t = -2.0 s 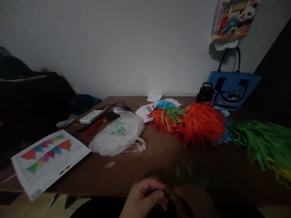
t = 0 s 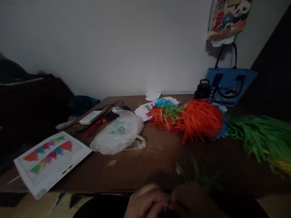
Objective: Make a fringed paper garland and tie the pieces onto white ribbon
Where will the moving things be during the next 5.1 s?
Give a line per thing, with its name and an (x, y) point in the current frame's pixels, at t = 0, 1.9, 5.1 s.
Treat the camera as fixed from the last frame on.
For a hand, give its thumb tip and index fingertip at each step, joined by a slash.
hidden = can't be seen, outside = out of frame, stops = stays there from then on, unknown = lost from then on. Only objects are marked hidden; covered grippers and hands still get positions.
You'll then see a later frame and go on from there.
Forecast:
green paper tassel: (189, 180) (187, 181) (173, 109)
stack of green fringed paper: (261, 137) (261, 137) (250, 118)
stack of yellow fringed paper: (280, 165) (280, 165) outside
left hand: (165, 200)/(169, 206) (162, 199)/(163, 203) (239, 107)/(237, 102)
right hand: (173, 206)/(176, 208) (174, 201)/(171, 206) (274, 155)/(264, 148)

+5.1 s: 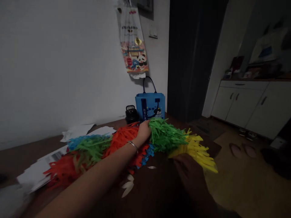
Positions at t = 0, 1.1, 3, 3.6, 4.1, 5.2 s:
stack of green fringed paper: (165, 134) (169, 144) stops
stack of yellow fringed paper: (193, 153) (123, 213) outside outside outside outside
left hand: (158, 127)/(157, 123) outside/(116, 212) outside outside outside outside
right hand: (171, 168)/(167, 163) outside outside outside outside outside

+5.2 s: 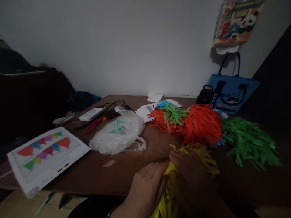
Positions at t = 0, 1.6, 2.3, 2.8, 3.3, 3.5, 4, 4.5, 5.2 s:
stack of yellow fringed paper: (178, 173) hidden (211, 98) (265, 147) stops
single yellow fringed paper sheet: hidden (186, 153) (201, 161) (212, 175) (186, 160) (170, 166) (173, 168) (171, 170) (171, 171)
right hand: (179, 167)/(168, 159) (208, 153)/(210, 160) (220, 163)/(220, 168) (226, 164)/(222, 167) (221, 185)/(195, 170) (186, 175)/(175, 170) (185, 185)/(179, 181) (183, 187)/(179, 186) (190, 182)/(186, 190)

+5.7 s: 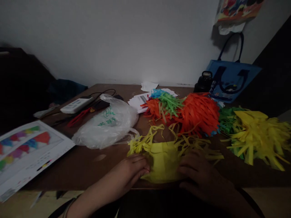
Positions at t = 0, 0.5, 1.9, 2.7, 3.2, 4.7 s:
single yellow fringed paper sheet: (165, 162) (165, 162) (168, 163) (168, 165) stops
left hand: (146, 169)/(148, 177) (152, 189)/(160, 179) (156, 157)/(155, 163) (160, 162)/(164, 160) (164, 171)/(161, 174) (165, 163)/(162, 166)
right hand: (182, 181)/(179, 174) (179, 175)/(170, 177) (181, 155)/(177, 160) (175, 164)/(175, 171) (177, 166)/(171, 167) (174, 164)/(173, 170)

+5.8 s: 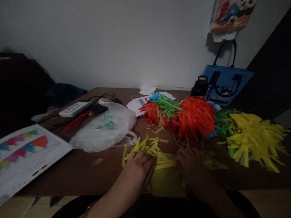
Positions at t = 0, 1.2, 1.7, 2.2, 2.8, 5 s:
single yellow fringed paper sheet: (166, 171) (163, 171) (167, 171) (168, 168) (169, 159) (156, 171)
left hand: (154, 165)/(154, 171) (161, 164)/(156, 171) (157, 164)/(155, 169) (161, 160)/(160, 167) (171, 181)/(180, 182) unknown
right hand: (177, 157)/(176, 163) (165, 162)/(167, 170) (178, 160)/(177, 164) (174, 157)/(172, 161) (179, 153)/(171, 150) (166, 207)/(155, 195)

